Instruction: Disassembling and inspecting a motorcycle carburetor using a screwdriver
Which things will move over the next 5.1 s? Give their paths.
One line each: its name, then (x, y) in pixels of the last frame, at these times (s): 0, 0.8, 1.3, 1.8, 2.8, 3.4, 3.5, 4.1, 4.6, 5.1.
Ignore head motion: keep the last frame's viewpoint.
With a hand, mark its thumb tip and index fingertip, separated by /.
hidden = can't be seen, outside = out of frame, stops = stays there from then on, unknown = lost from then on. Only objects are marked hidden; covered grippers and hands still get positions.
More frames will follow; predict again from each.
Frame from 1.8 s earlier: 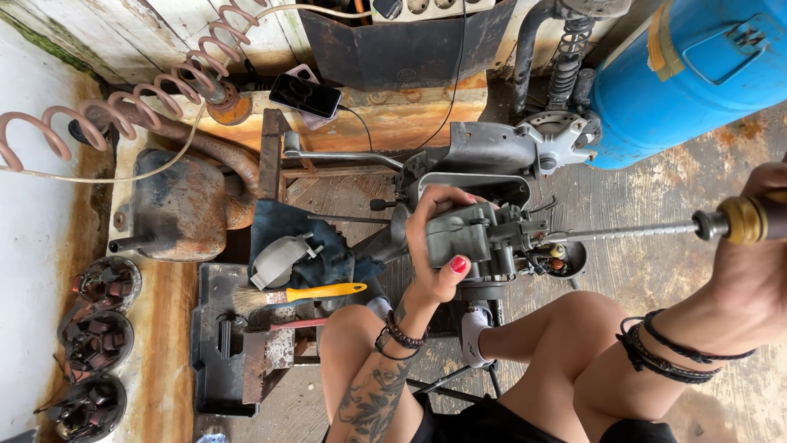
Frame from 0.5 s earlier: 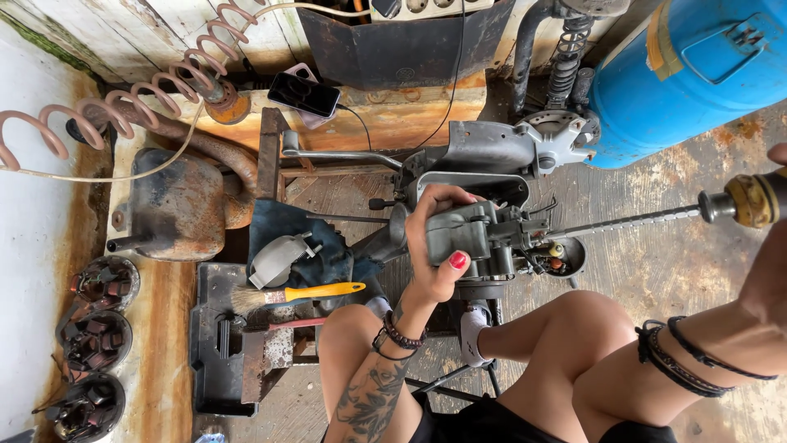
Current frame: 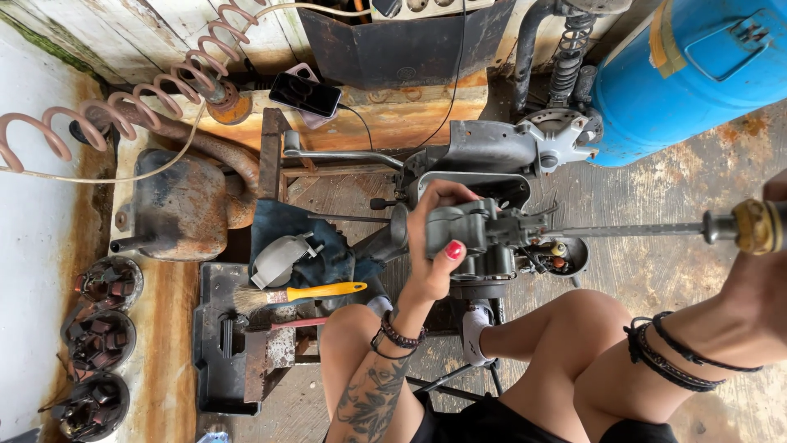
grey metal carburetor: (477, 239) (492, 199) (493, 295) (537, 350) (525, 364) (542, 372) (543, 371) (532, 367) (535, 361) (537, 355)
flathead screwdriver with yellow-black handle: hidden (695, 214) (638, 361) (572, 360) (569, 379) (600, 391) (603, 389) (577, 366) (593, 366) (594, 363)
left hand: (460, 242)/(472, 200) (433, 192)/(478, 174) (448, 270)/(486, 255) (514, 324)/(526, 310) (540, 365)/(545, 341) (535, 363)/(547, 346) (536, 361)/(549, 345) (525, 361)/(542, 342) (529, 349)/(542, 331) (533, 341)/(547, 317)

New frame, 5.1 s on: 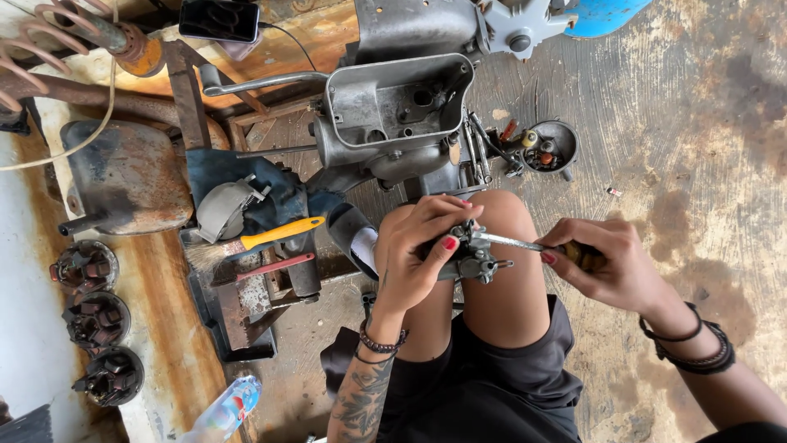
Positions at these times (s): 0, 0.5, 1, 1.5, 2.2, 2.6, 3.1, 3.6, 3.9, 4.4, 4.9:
grey metal carburetor: (465, 252) (463, 250) (466, 254) (467, 250) (466, 260) (452, 269) (473, 251) (470, 258) (468, 256) (464, 258) (457, 257)
flathead screwdriver with yellow-black handle: (545, 250) (542, 262) (533, 267) (551, 259) (561, 268) (500, 241) (545, 225) (558, 289) (559, 289) (532, 289) (533, 282)
left hand: (456, 237)/(476, 209) (452, 233)/(472, 205) (465, 236)/(480, 215) (469, 234)/(480, 214) (456, 263)/(447, 233) (481, 273)/(460, 242) (491, 261)/(490, 223) (482, 267)/(467, 236) (477, 264)/(462, 236) (446, 255)/(447, 229) (445, 253)/(460, 230)
right hand: (541, 256)/(543, 255) (544, 274)/(544, 267) (533, 276)/(534, 268) (552, 269)/(549, 263) (531, 293)/(543, 266) (470, 265)/(483, 250) (525, 256)/(526, 217) (559, 301)/(544, 285) (566, 301)/(545, 283) (536, 306)/(533, 297) (537, 297)/(526, 281)

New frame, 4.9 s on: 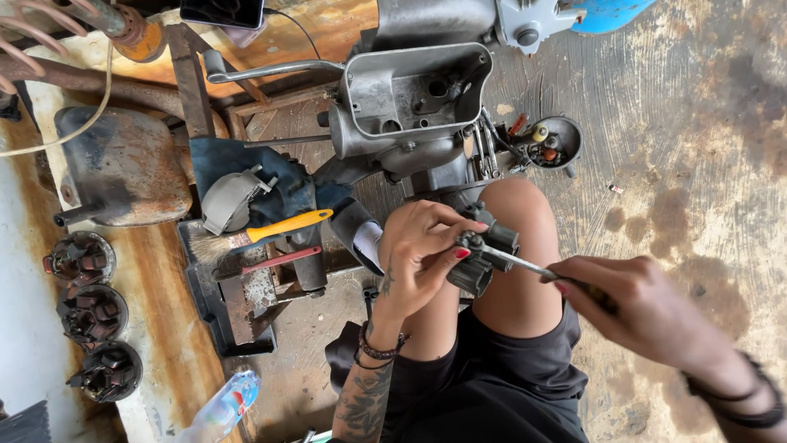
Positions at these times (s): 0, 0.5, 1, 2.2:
grey metal carburetor: (480, 251) (483, 252) (486, 250) (497, 245)
flathead screwdriver with yellow-black handle: (553, 277) (539, 280) (581, 282) (582, 255)
right hand: (557, 291)/(545, 276) (546, 292)/(534, 285) (567, 296)/(562, 287) (557, 279)/(553, 265)

